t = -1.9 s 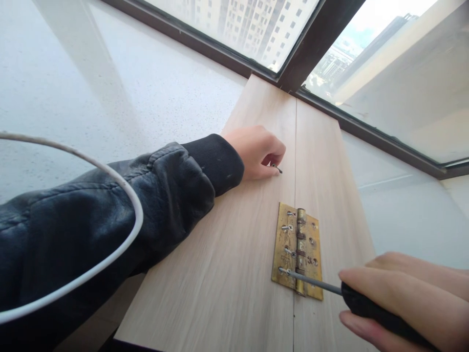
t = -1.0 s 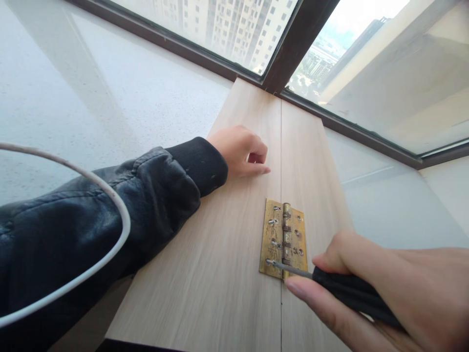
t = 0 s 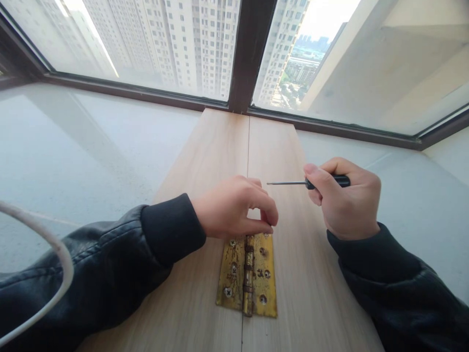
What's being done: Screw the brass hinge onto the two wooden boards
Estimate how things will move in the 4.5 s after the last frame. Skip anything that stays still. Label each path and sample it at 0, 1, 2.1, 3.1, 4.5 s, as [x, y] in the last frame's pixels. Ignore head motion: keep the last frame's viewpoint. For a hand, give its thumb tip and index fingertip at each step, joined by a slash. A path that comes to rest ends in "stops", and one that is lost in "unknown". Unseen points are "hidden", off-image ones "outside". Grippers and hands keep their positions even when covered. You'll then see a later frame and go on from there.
black-handled screwdriver: [309, 183] [305, 188] [304, 185] [302, 187] [301, 188]
left hand: [273, 228]/[272, 232] [270, 229]/[266, 238] [272, 221]/[269, 230] [269, 234]/[269, 250] [268, 224]/[264, 238]
right hand: [306, 165]/[314, 185] [299, 172]/[310, 191] [300, 170]/[309, 189] [297, 171]/[306, 190] [294, 173]/[306, 192]

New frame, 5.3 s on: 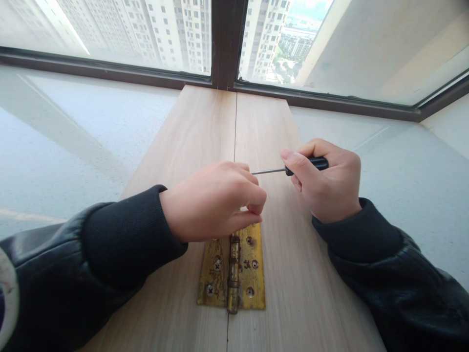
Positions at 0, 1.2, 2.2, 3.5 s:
black-handled screwdriver: [289, 169] [289, 169] [290, 171] [309, 186]
left hand: [259, 215]/[251, 220] [258, 228]/[243, 239] [259, 223]/[263, 232] [234, 138]/[220, 157]
right hand: [283, 152]/[294, 172] [282, 151]/[293, 172] [282, 152]/[294, 174] [295, 188]/[301, 180]

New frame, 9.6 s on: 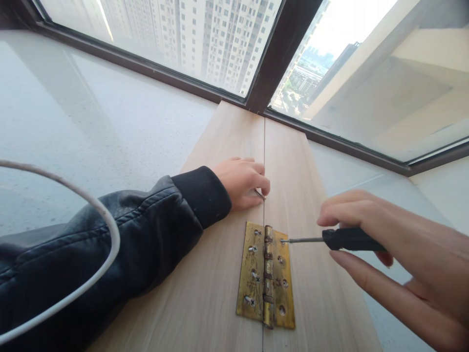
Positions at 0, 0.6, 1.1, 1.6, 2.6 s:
small metal screw: [259, 195] hidden hidden [244, 188] hidden
left hand: [262, 199]/[264, 197] [265, 173]/[277, 178] [251, 179]/[246, 178] [241, 184]/[240, 186] [252, 180]/[242, 182]

